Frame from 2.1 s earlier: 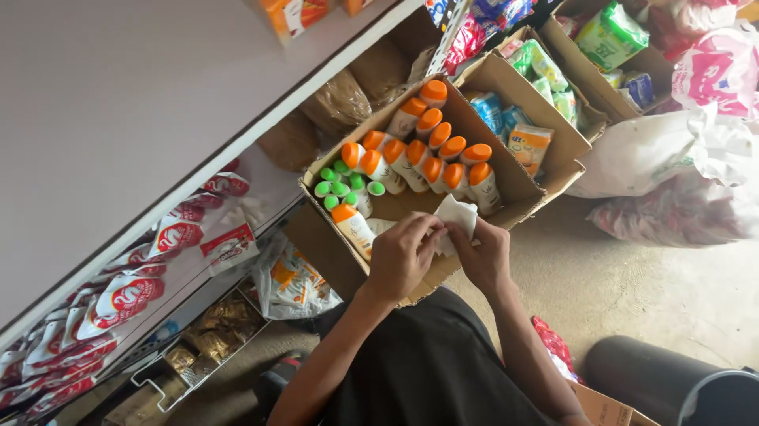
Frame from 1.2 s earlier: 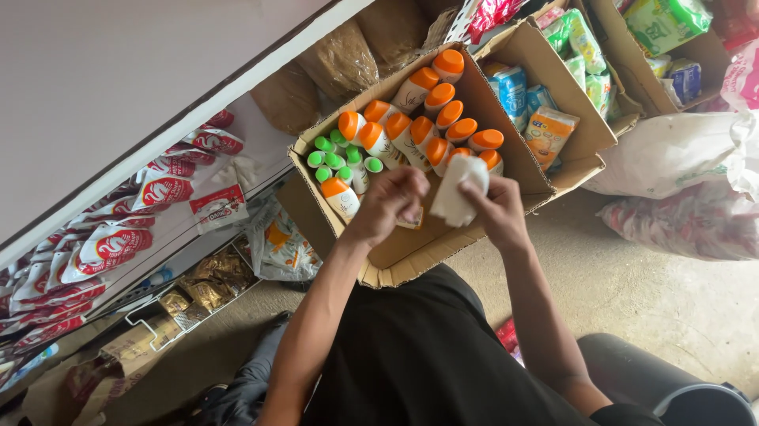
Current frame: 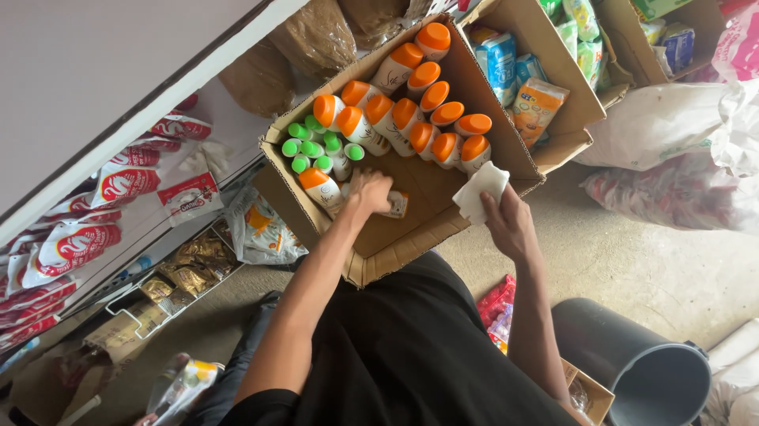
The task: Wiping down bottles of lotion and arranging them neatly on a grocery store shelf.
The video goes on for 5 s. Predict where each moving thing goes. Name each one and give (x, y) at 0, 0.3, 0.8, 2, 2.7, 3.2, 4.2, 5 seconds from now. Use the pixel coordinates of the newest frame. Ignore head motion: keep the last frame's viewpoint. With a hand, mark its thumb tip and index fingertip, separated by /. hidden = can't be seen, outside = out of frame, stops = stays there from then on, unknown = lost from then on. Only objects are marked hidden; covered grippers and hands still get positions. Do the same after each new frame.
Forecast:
white wiping tissue: (480, 192) (474, 194) (405, 161) (85, 343) (154, 347) (133, 321) (196, 241) (280, 299)
white lotion bottle with orange cap: (382, 200) (392, 198) (369, 223) (133, 314) (97, 314) (89, 309) (208, 287) (268, 278)
left hand: (387, 203)/(386, 190) (396, 207)/(392, 186) (366, 177)/(382, 176) (170, 244)/(194, 228) (142, 254)/(171, 230) (127, 253)/(169, 226) (238, 225)/(260, 222) (265, 239)/(304, 216)
right hand: (483, 193)/(479, 201) (480, 192)/(484, 196) (411, 173)/(405, 173) (130, 408)/(91, 320) outside/(159, 356) (182, 389)/(139, 310) (226, 282)/(202, 228) (311, 362)/(279, 293)

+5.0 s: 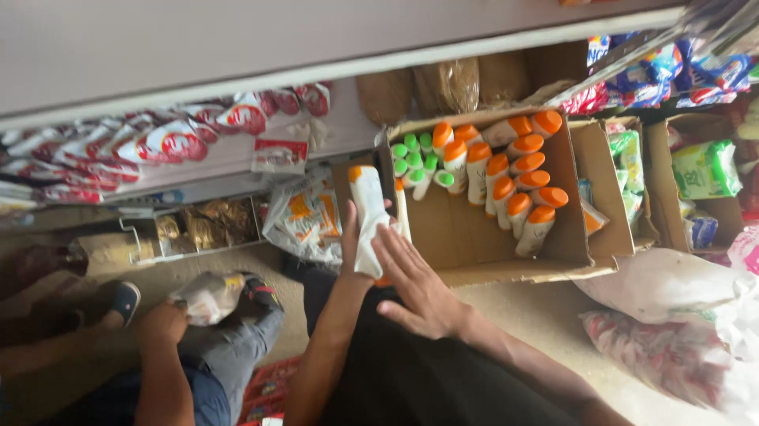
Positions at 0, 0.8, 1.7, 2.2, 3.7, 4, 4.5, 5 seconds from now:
white wiping tissue: (371, 245) (394, 329) (484, 316) (484, 284) (457, 259) (470, 237) (465, 233) (450, 312)
white lotion bottle with orange cap: (371, 222) (380, 268) (445, 312) (438, 311) (491, 313) (479, 310) (444, 284) (433, 292)
left hand: (350, 202)/(390, 200) (362, 253)/(396, 253) (437, 297)/(432, 300) (432, 314)/(433, 297) (504, 306)/(490, 297) (484, 295)/(482, 289) (443, 276)/(442, 258) (415, 296)/(425, 267)
right hand: (375, 311)/(370, 241) (409, 381)/(393, 317) (507, 329)/(494, 300) (500, 296)/(491, 272) (460, 259)/(487, 273) (476, 235)/(499, 254) (488, 220)/(477, 236) (492, 344)/(459, 320)

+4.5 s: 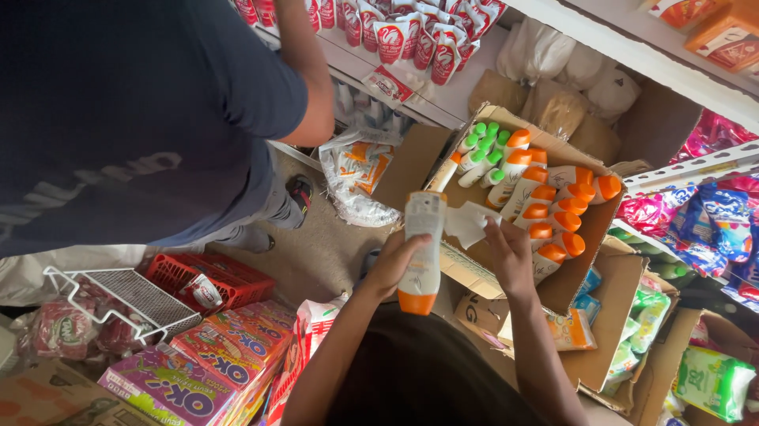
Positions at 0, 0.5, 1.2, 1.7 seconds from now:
white wiping tissue: (468, 222) (415, 221) (395, 240) (467, 170)
white lotion bottle with orange cap: (421, 253) (412, 222) (379, 204) (405, 191)
left hand: (426, 240)/(435, 237) (400, 197)/(420, 212) (357, 187)/(385, 183) (405, 218)/(397, 186)
right hand: (494, 225)/(475, 232) (424, 273)/(416, 233) (414, 255)/(404, 221) (475, 179)/(466, 166)

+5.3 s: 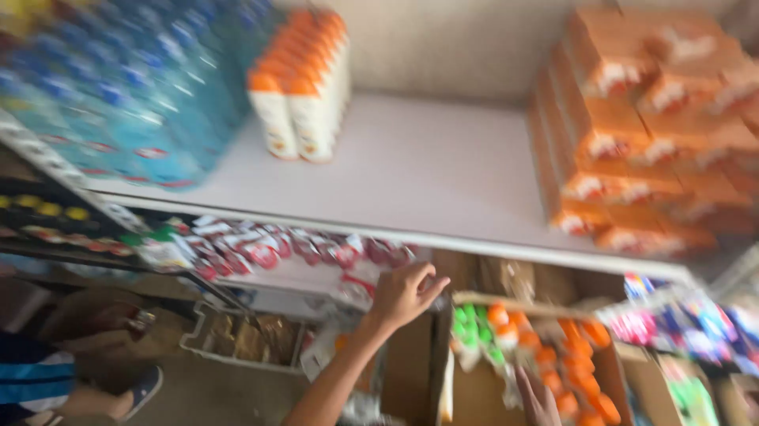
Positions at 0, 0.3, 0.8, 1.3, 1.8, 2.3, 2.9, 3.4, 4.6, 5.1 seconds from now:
white wiping tissue: hidden (582, 412) (636, 407) (619, 421) (561, 377) (510, 336) (430, 342) (413, 394) outside outside
white lotion bottle with orange cap: (447, 388) (447, 388) (447, 388) (466, 362) (508, 386) (451, 361) (421, 365) (433, 348) outside outside
left hand: (447, 283)/(431, 281) (499, 349)/(494, 341) (524, 400)/(511, 390) (461, 359)/(457, 342) (491, 386)/(479, 358) (407, 336)/(453, 345) (388, 337)/(439, 339) (396, 328)/(447, 335) (625, 422)/outside outside
right hand: (524, 378)/(516, 393) (565, 400)/(568, 393) (634, 398)/(631, 407) (629, 407)/(618, 413) (573, 378)/(571, 366) (511, 341)/(507, 326) (441, 357)/(431, 348) outside/(404, 406) outside outside

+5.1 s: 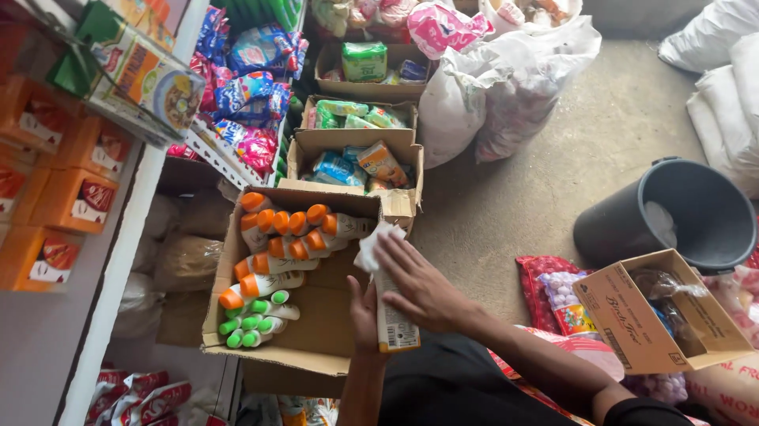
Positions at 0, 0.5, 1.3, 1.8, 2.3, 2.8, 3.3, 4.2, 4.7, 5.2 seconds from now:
white wiping tissue: (377, 246) (347, 342) (356, 301) (353, 251) (342, 347) (314, 280) (344, 316) (312, 349) (287, 311) (290, 345)
white lotion bottle with orange cap: (395, 296) (340, 284) (342, 274) (381, 301) (329, 293) (335, 305) (292, 299) (295, 320) (333, 343) (296, 333)
left hand: (351, 276)/(394, 256) (294, 287)/(337, 249) (302, 274)/(339, 241) (346, 286)/(377, 265) (286, 287)/(319, 254) (303, 296)/(336, 263) (271, 299)/(281, 267) (272, 323)/(297, 297) (309, 334)/(310, 304) (274, 339)/(287, 312)
right hand: (383, 300)/(373, 250) (383, 399)/(349, 341) (369, 357)/(356, 294) (361, 308)/(348, 254) (376, 415)/(341, 356) (343, 329)/(322, 280) (356, 344)/(338, 317) (336, 373)/(311, 357) (304, 357)/(283, 302) (317, 393)/(290, 333)

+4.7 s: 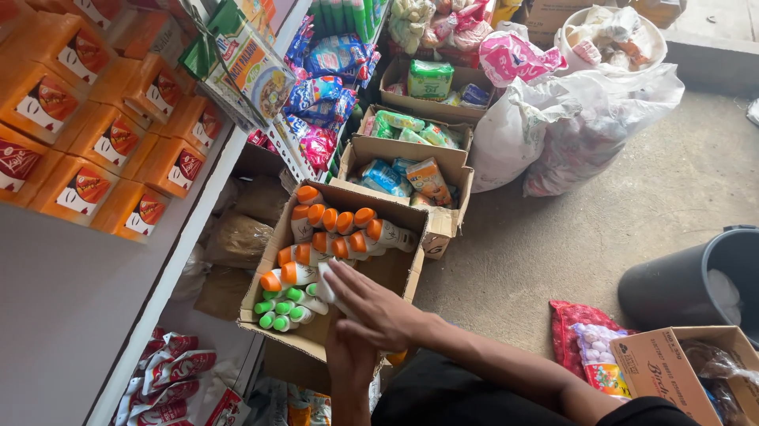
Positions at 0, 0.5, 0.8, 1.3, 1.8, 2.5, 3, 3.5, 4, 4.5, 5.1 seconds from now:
white wiping tissue: (328, 282) (328, 313) (318, 278) (318, 344) (297, 312) (318, 362) (312, 302) (323, 329) hidden hidden hidden
white lotion bottle with orange cap: (362, 322) (329, 307) (357, 323) (292, 326) (316, 327) (279, 337) (343, 343) (301, 341) (320, 340) (320, 343) (332, 331)
left hand: (341, 309)/(345, 283) (309, 308)/(322, 286) (330, 304)/(335, 279) (266, 330)/(280, 300) (302, 326)/(309, 301) (238, 340)/(257, 312) (304, 337)/(320, 305) (258, 345)/(287, 326) (282, 333)/(315, 321) (288, 331)/(296, 328) (286, 332)/(309, 302)
right hand: (340, 325)/(325, 273) (348, 361)/(329, 303) (340, 324)/(315, 271) (351, 396)/(318, 347) (319, 358)/(287, 317) (344, 400)/(311, 361) (320, 345)/(304, 291) (333, 372)/(314, 322) (331, 361)/(314, 305) (337, 356)/(332, 360) (351, 336)/(347, 331)

